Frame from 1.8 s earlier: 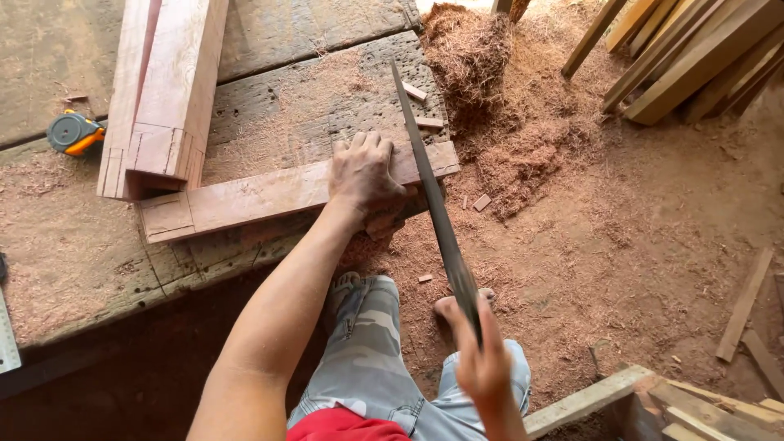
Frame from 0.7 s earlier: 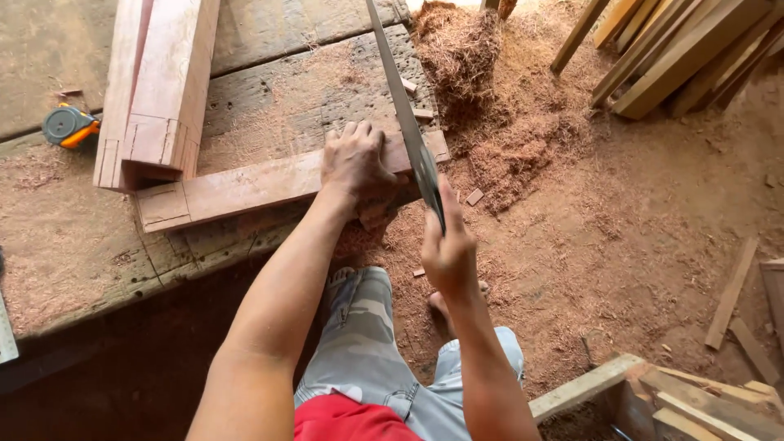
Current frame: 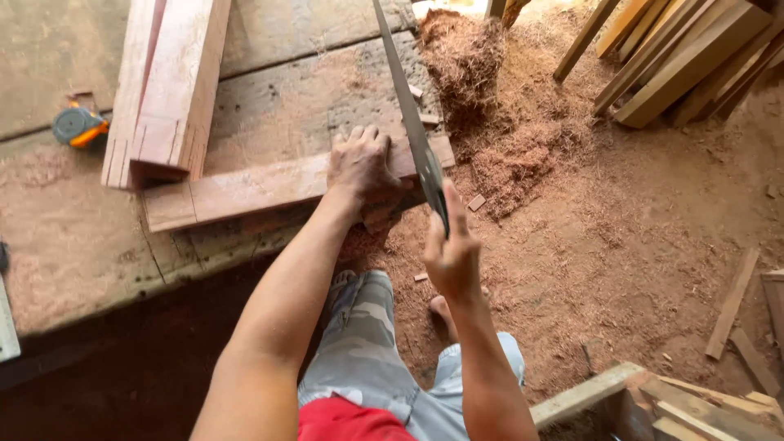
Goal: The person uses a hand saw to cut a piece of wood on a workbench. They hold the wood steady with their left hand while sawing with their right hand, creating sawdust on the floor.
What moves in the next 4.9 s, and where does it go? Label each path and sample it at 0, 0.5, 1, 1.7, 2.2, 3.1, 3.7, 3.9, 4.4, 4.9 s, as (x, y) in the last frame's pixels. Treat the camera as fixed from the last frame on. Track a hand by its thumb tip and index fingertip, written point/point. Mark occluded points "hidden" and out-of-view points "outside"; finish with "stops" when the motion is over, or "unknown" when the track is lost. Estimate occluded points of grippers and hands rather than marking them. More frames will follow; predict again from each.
hand saw with dark blade: (409, 110) (405, 95) (452, 264) (421, 161) (416, 133) (412, 118) (443, 250) (415, 110) (441, 221) (416, 104)
reddish wooden rail with tenon cuts: (300, 181) (294, 179) (294, 177) (298, 179) (296, 178) (298, 187) (288, 168) stops
left hand: (408, 187)/(383, 144) (407, 182)/(380, 148) (396, 166)/(381, 147) (402, 181)/(382, 145) (406, 178)/(381, 144) (394, 181)/(385, 145) (398, 168)/(383, 134) (393, 166)/(383, 136) (404, 165)/(384, 136) (404, 169)/(386, 131)
right hand: (438, 220)/(454, 183) (435, 220)/(442, 184) (480, 377)/(496, 347) (448, 273)/(465, 240) (436, 248)/(453, 222) (434, 242)/(450, 216) (469, 365)/(486, 339) (442, 255)/(455, 223) (460, 332)/(480, 305) (444, 215)/(460, 182)

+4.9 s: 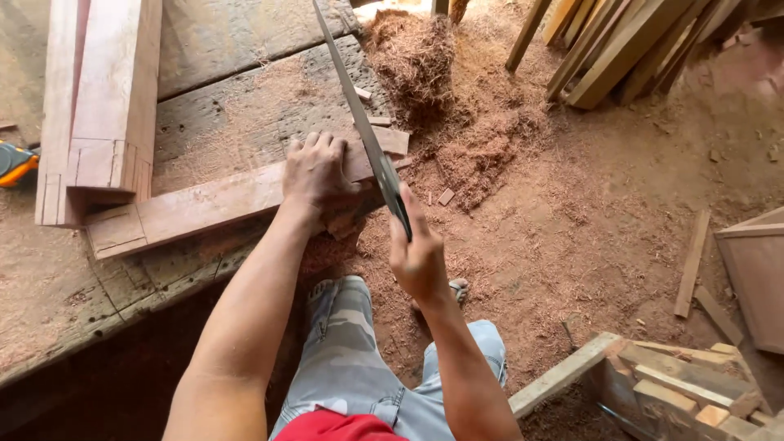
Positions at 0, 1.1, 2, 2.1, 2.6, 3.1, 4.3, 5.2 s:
hand saw with dark blade: (359, 116) (456, 276) (435, 230) (427, 230) (417, 240) (428, 267) (427, 283) (398, 216)
reddish wooden rail with tenon cuts: (249, 195) (266, 178) (266, 161) (260, 162) (251, 159) (246, 167) (239, 181) (244, 190)
left hand: (362, 181)/(339, 146) (354, 156)/(336, 151) (359, 156)/(344, 133) (362, 159)/(345, 130) (366, 153)/(343, 135) (366, 157)/(341, 134) (358, 156)/(342, 153) (372, 158)/(339, 148)
right hand: (401, 222)/(411, 188) (468, 383)/(491, 360) (458, 337)/(481, 299) (452, 332)/(475, 292) (450, 341)/(468, 298) (468, 382)/(483, 351) (468, 418)/(485, 390) (431, 358)/(450, 331)

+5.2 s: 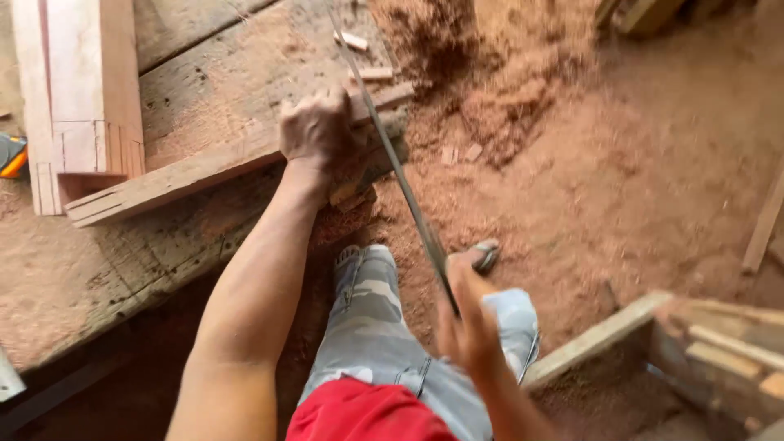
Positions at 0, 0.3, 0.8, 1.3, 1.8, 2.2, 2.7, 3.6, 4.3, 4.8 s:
hand saw with dark blade: (401, 178) (360, 89) (421, 215) (361, 65) (440, 248) (366, 79) (437, 263) (392, 147) (493, 261) (485, 263)
reddish wooden rail with tenon cuts: (243, 159) (240, 162) (242, 155) (237, 140) (246, 154) (237, 142) (243, 151) (243, 144) (234, 124) (222, 112)
left hand: (374, 116)/(338, 107) (361, 118)/(336, 108) (353, 119)/(343, 117) (369, 105)/(342, 112) (366, 121)/(345, 116) (369, 109)/(337, 111) (370, 118)/(342, 117) (364, 120)/(342, 116) (358, 95)/(329, 80) (250, 36)/outside
right hand: (441, 326)/(458, 299) (395, 191)/(407, 150) (468, 356)/(486, 327) (405, 197)/(418, 161) (482, 381)/(500, 364) (401, 204)/(413, 169) (474, 374)/(489, 356) (431, 276)/(443, 247) (491, 349)/(512, 333) unknown

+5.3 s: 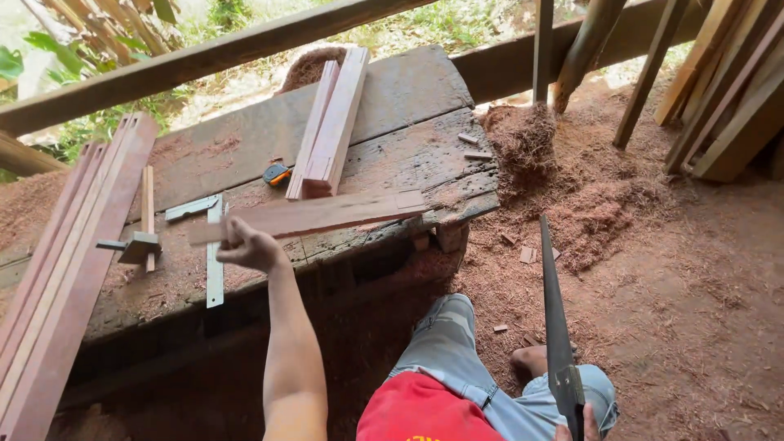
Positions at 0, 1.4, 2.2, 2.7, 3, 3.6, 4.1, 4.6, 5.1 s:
hand saw with dark blade: (557, 337) (589, 333) (549, 281) (552, 286) (518, 242) (505, 231) (515, 266) (515, 263) (501, 220)
reddish wooden rail with tenon cuts: (312, 216) (408, 210) (411, 207) (404, 198) (400, 198) (393, 201) stops
left hand: (236, 218)/(227, 236) (462, 215)/(438, 184) (474, 207)/(450, 190) (462, 199)/(445, 180) (472, 179)/(456, 174) (475, 170)/(467, 183) stops
right hand: (599, 420)/(626, 401) (589, 429)/(629, 409) (562, 383)/(586, 352) (569, 390)/(593, 359) (542, 336)/(566, 306) (530, 324)/(550, 292) (549, 370)/(567, 337) (547, 365)/(566, 332) (531, 312)/(546, 280)

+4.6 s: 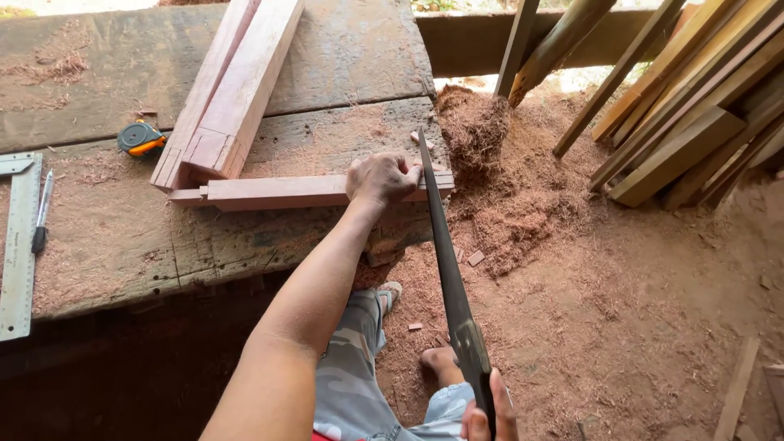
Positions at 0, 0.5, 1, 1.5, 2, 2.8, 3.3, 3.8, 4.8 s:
hand saw with dark blade: (453, 288) (448, 243) (449, 258) (446, 252) (440, 235) (441, 223) (437, 210) (433, 194) (426, 160)
left hand: (419, 170)/(408, 180) (420, 169)/(403, 181) (409, 202)/(400, 187) (408, 204)/(395, 189) (407, 204)/(395, 191) (410, 203)/(394, 190) (413, 204)/(397, 191) stops
right hand: (477, 411)/(499, 374) (471, 360)/(491, 323) (473, 380)/(493, 341) (478, 398)/(499, 362) (466, 366)/(486, 328) (460, 347)/(479, 309) (453, 327)/(471, 292) unknown

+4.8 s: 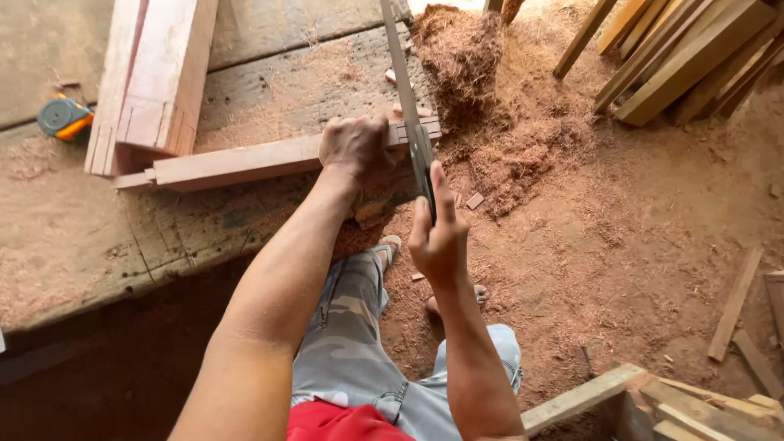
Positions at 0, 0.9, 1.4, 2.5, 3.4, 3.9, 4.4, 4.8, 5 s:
hand saw with dark blade: (405, 98) (402, 74) (438, 187) (432, 230) (446, 260) (400, 93) (410, 105) (402, 56) (436, 199)
left hand: (402, 151)/(380, 134) (400, 157)/(385, 133) (394, 155)/(384, 143) (398, 143)/(386, 138) (393, 139)/(384, 130) (397, 150)/(383, 137) (393, 128)/(384, 136) (393, 138)/(390, 126) (406, 148)/(390, 132)
right hand: (426, 210)/(442, 175) (432, 203)/(449, 165) (466, 317)/(482, 281) (452, 342)/(473, 310) (469, 377)/(486, 354) (427, 215)/(446, 177) (433, 248)/(447, 225) (426, 169)/(445, 130) (453, 323)/(472, 294)

